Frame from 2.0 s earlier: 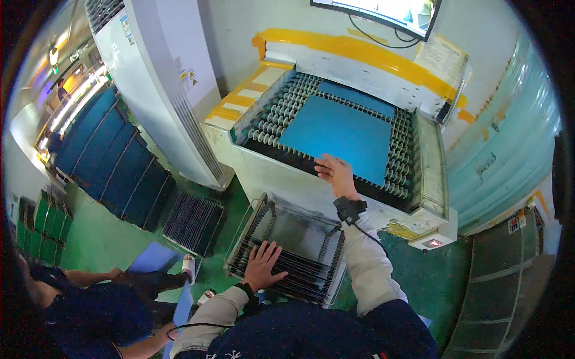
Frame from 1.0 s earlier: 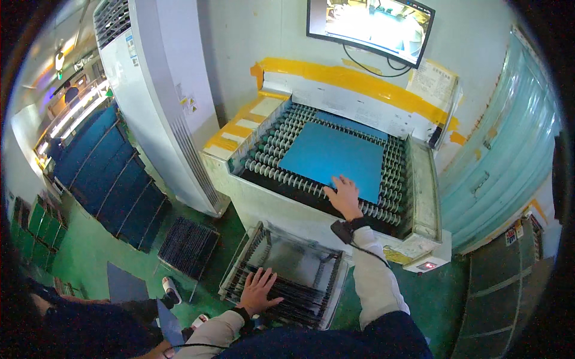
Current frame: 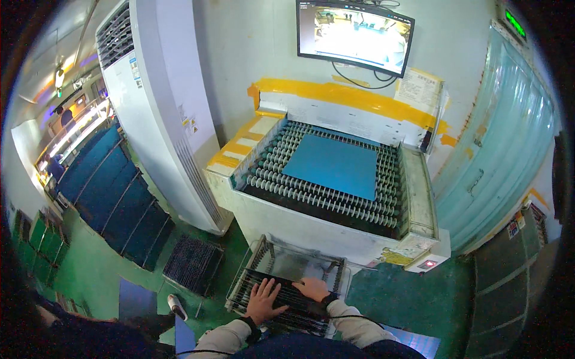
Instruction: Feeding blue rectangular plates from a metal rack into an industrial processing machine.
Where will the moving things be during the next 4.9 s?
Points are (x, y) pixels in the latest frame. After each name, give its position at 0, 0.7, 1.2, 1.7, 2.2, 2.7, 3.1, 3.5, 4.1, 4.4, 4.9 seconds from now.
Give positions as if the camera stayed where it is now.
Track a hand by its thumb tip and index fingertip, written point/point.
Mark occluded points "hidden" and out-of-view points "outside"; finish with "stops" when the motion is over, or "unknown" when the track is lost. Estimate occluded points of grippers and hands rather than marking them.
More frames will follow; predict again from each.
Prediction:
blue rectangular plate: hidden hidden hidden hidden hidden hidden hidden hidden (274, 271) (280, 267) (309, 172)
right hand: (294, 284)/(303, 285) (295, 288)/(302, 289) (297, 288)/(302, 287) (300, 285)/(306, 282) (301, 281)/(303, 275) (301, 281)/(305, 275) (300, 282)/(304, 276) (308, 281)/(309, 273) (301, 273)/(307, 268) (314, 253)/(323, 246) (357, 217)/(355, 216)

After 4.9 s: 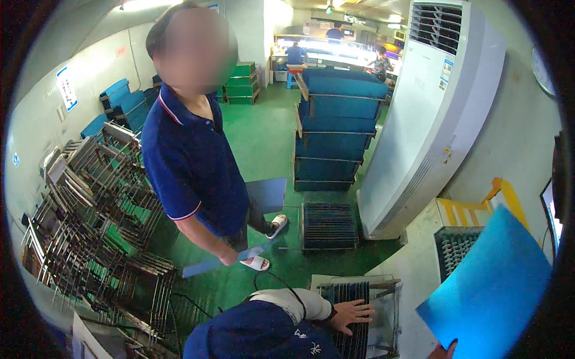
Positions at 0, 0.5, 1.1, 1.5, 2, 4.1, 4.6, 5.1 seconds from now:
blue rectangular plate: (485, 289) (446, 320) (461, 308) (488, 301) stops
right hand: (455, 346)/(454, 344) (416, 336)/(417, 336) (449, 313)/(444, 308) (449, 308)/(443, 302) (467, 302)/(460, 298) unknown

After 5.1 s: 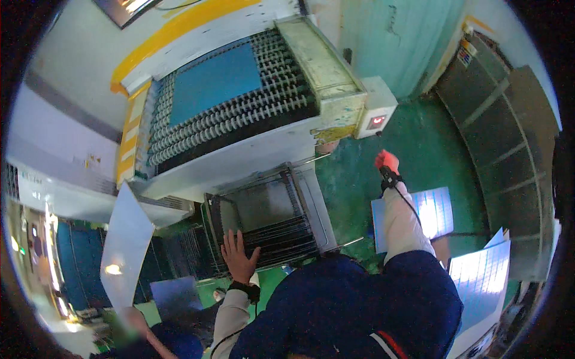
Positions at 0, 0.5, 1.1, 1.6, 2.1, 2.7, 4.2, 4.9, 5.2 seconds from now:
small black control knob: (379, 134) (376, 135) (370, 136) stops
right hand: (379, 149)/(380, 152) (374, 135)/(376, 133) (372, 135)/(373, 136) stops

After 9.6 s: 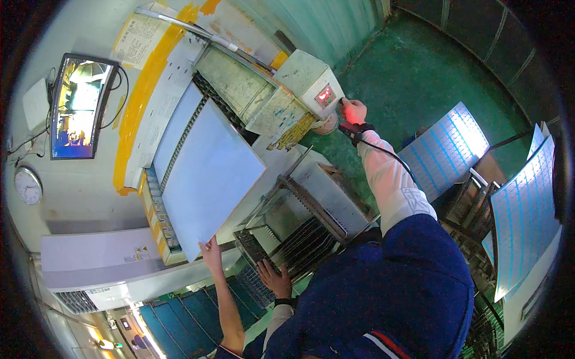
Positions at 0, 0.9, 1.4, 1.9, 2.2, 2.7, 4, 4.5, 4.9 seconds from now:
right hand: (342, 99)/(343, 103) (340, 100)/(341, 104) (341, 100)/(341, 104) (341, 99)/(341, 103) (342, 99)/(341, 103) (342, 100)/(341, 103) (342, 100)/(343, 103) (345, 100)/(345, 106) (313, 167)/(320, 169)

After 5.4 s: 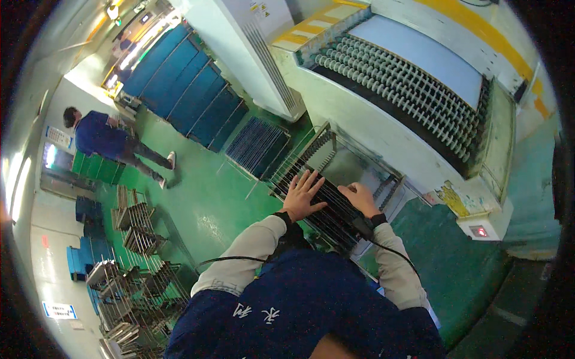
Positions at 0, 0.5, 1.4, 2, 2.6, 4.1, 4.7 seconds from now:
blue rectangular plate: (340, 193) (319, 175) (382, 97) (390, 77) (390, 66) (390, 55) (390, 55)
left hand: (325, 204)/(323, 178) (325, 207)/(324, 180) (308, 184)/(306, 161) (305, 184)/(303, 161) (304, 186)/(301, 162) (306, 194)/(304, 171) (309, 195)/(306, 171)
right hand: (341, 188)/(349, 190) (338, 186)/(344, 189) (435, 146)/(436, 148) (401, 107)/(397, 108) (386, 102)/(395, 91) (333, 189)/(338, 189) (340, 187)/(348, 189)

